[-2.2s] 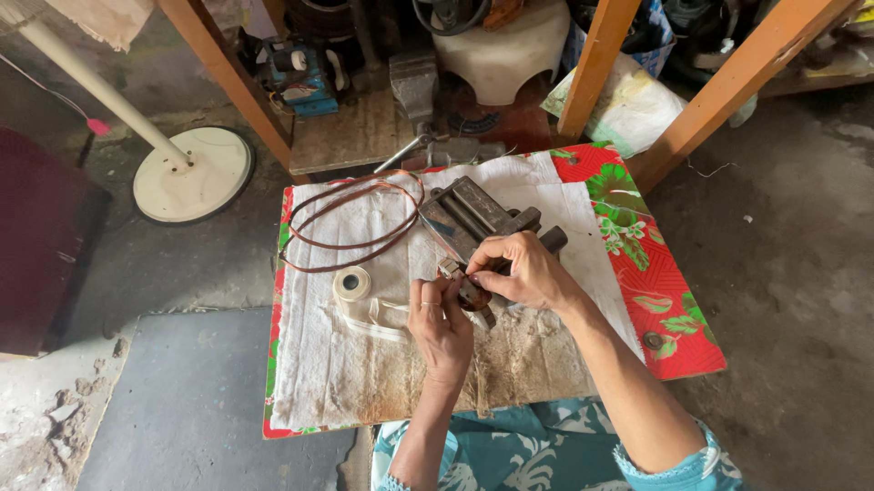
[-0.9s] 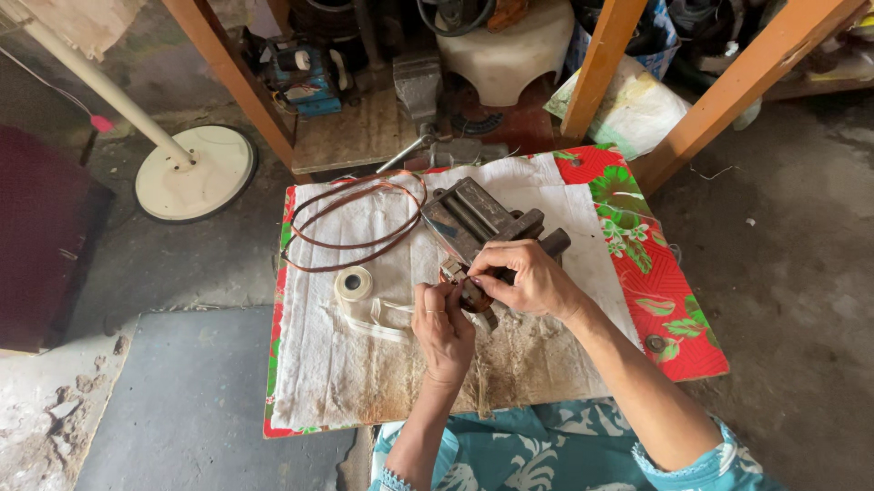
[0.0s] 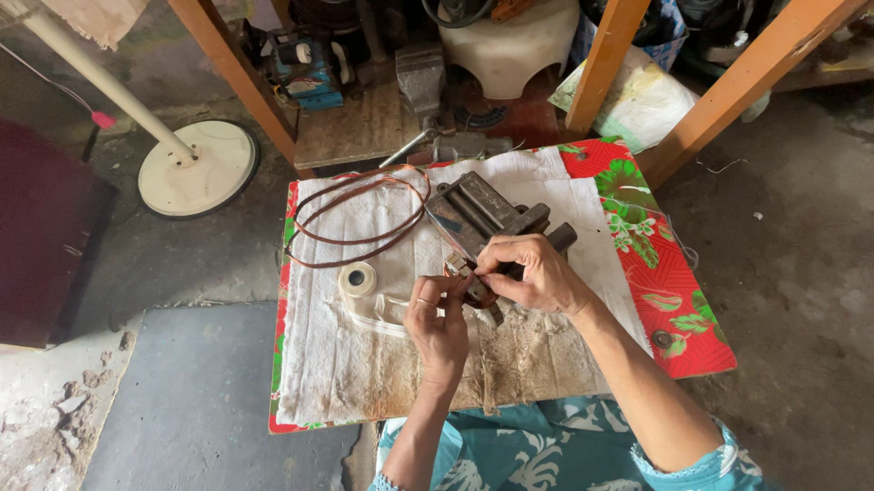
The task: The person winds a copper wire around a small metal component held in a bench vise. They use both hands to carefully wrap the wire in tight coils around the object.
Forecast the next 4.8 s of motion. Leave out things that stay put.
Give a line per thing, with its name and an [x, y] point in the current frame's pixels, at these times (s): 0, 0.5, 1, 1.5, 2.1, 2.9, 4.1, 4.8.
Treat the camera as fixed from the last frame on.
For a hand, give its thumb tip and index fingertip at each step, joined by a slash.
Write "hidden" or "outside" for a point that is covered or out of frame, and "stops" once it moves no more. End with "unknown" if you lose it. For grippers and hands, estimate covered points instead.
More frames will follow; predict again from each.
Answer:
left hand: [455, 289]/[458, 284] [453, 276]/[449, 285] [454, 280]/[453, 286] [451, 283]/[451, 285] [455, 280]/[456, 290] [453, 282]/[455, 285] [412, 293]/[423, 285] [454, 289]/[454, 267]
right hand: [488, 279]/[484, 271] [484, 278]/[485, 272] [483, 279]/[484, 271] [483, 278]/[485, 272] [484, 281]/[474, 276] [482, 277]/[471, 273] [493, 247]/[485, 244] [478, 266]/[469, 263]

